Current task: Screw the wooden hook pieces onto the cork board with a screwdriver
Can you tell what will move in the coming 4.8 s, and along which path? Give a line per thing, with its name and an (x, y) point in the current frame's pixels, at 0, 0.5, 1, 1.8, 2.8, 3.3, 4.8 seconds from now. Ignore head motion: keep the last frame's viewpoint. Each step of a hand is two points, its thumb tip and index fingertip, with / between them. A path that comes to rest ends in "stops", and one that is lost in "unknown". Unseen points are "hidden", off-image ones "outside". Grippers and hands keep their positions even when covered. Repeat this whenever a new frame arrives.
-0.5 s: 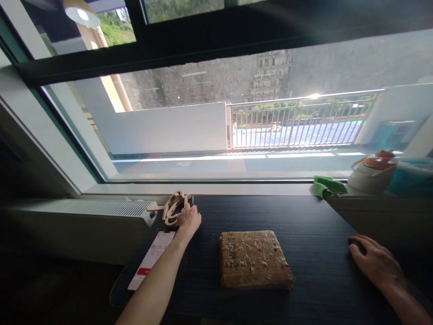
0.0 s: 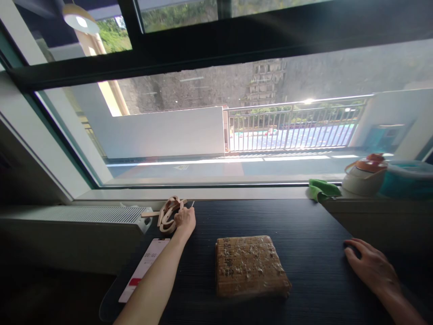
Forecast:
brown rectangular cork board: (251, 266) (251, 266) (251, 266) (243, 259) (250, 299) (248, 312) (246, 281)
black-handled screwdriver: (191, 207) (218, 252) (282, 284) (289, 282) (280, 266) (270, 261) (277, 255)
left hand: (198, 210)/(194, 207) (211, 265)/(210, 255) (253, 294)/(254, 278) (217, 286)/(213, 256) (223, 260)/(217, 248) (215, 265)/(219, 265) (217, 273)/(215, 259)
right hand: (348, 247)/(346, 244) (325, 262)/(316, 253) (282, 278)/(272, 275) (278, 286)/(274, 274) (271, 266)/(263, 266) (268, 265)/(264, 281) (276, 262)/(267, 263)

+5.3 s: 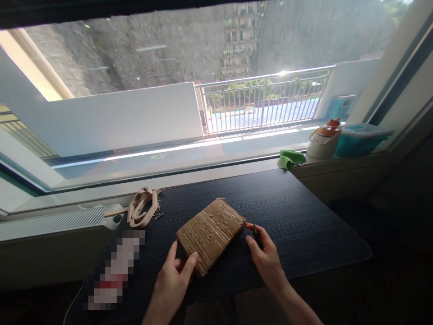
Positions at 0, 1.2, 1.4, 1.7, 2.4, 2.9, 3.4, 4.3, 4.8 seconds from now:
brown rectangular cork board: (210, 235) (225, 253) (223, 247) stops
black-handled screwdriver: (256, 235) (245, 228) (245, 227) (246, 228) (247, 229) (254, 251) (266, 248) (288, 244) (276, 210)
wooden hook with two holes: hidden (137, 205) (135, 204) (136, 203) (131, 186) (181, 250) (211, 260) (243, 249) (238, 221)
left hand: (193, 251)/(179, 241) (134, 213)/(132, 213) (130, 207)/(124, 211) (135, 205)/(129, 206) (132, 191)/(134, 190) (185, 254)/(187, 247) (221, 265)/(217, 259) (200, 223)/(200, 220) (189, 223)/(187, 218)
right hand: (248, 234)/(246, 226) (240, 234)/(239, 226) (240, 235)/(239, 228) (239, 234)/(239, 227) (240, 232)/(238, 225) (246, 255)/(240, 244) (242, 265)/(239, 255) (268, 236)/(269, 239) (259, 205)/(259, 209)

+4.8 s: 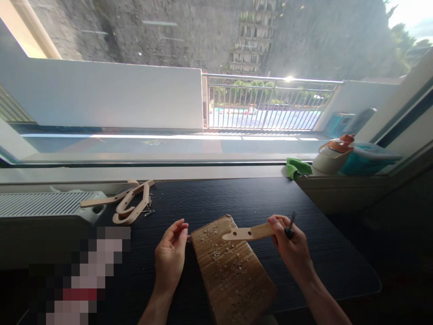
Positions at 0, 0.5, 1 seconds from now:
black-handled screwdriver: (290, 228) (234, 203) (238, 191)
wooden hook with two holes: (244, 234) (207, 224) (207, 214)
left hand: (186, 229)/(183, 222) (188, 236)/(184, 221) (187, 224)/(183, 213)
right hand: (271, 220)/(268, 224) (225, 200)/(226, 207) (229, 190)/(228, 198)

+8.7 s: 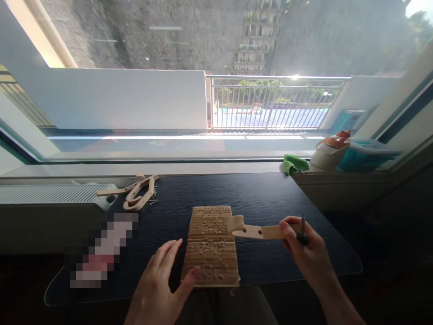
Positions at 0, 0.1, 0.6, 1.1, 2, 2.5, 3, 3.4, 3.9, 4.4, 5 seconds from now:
black-handled screwdriver: (302, 234) (293, 237) (238, 248) (237, 250) (245, 265) (239, 257) (244, 276) (245, 278) (238, 262) (237, 259) (232, 253)
wooden hook with two holes: (254, 232) (246, 236) (201, 259) (202, 259) (203, 269) (201, 260) (201, 273) (203, 278) (200, 260) stops
left hand: (193, 267)/(183, 243) (187, 271)/(184, 252) (178, 267)/(180, 251) (179, 271)/(181, 254) (180, 286)/(181, 263) (178, 270)/(179, 253) (175, 291)/(177, 268) unknown
right hand: (281, 223)/(282, 226) (273, 225)/(274, 228) (225, 241)/(228, 243) (226, 242)/(229, 246) (231, 256)/(233, 260) (227, 248)/(228, 251) (228, 262)/(230, 265) (230, 265)/(231, 266) (225, 250)/(226, 253) (225, 251)/(225, 249) (226, 252)/(226, 248)

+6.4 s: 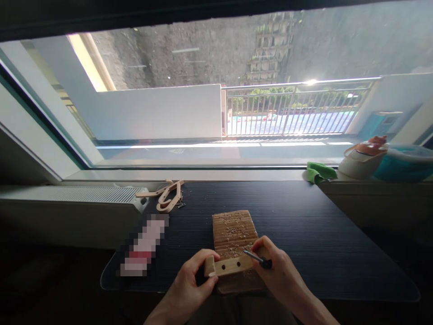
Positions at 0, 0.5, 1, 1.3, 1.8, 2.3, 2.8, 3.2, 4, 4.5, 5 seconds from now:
black-handled screwdriver: (261, 261) (260, 260) (260, 260) (260, 260) (260, 259) (259, 259) (258, 260) (258, 260) (259, 258) (272, 255) (253, 264)
left hand: (215, 279)/(222, 263) (180, 205)/(179, 206) (185, 207)/(180, 205) (185, 207)/(179, 206) (184, 207)/(181, 201) (214, 232)/(219, 235) (219, 262)/(228, 272) (219, 264)/(230, 270) (221, 264)/(229, 268) (219, 266)/(228, 269) (220, 264)/(231, 258)
right hand: (255, 258)/(254, 255) (256, 259)/(253, 255) (257, 260)/(254, 255) (257, 258)/(254, 255) (255, 259)/(254, 256) (255, 255)/(254, 254) (256, 256)/(254, 253) (257, 258)/(255, 254) (255, 258)/(253, 249) (268, 258)/(262, 242) (262, 269)/(251, 272)

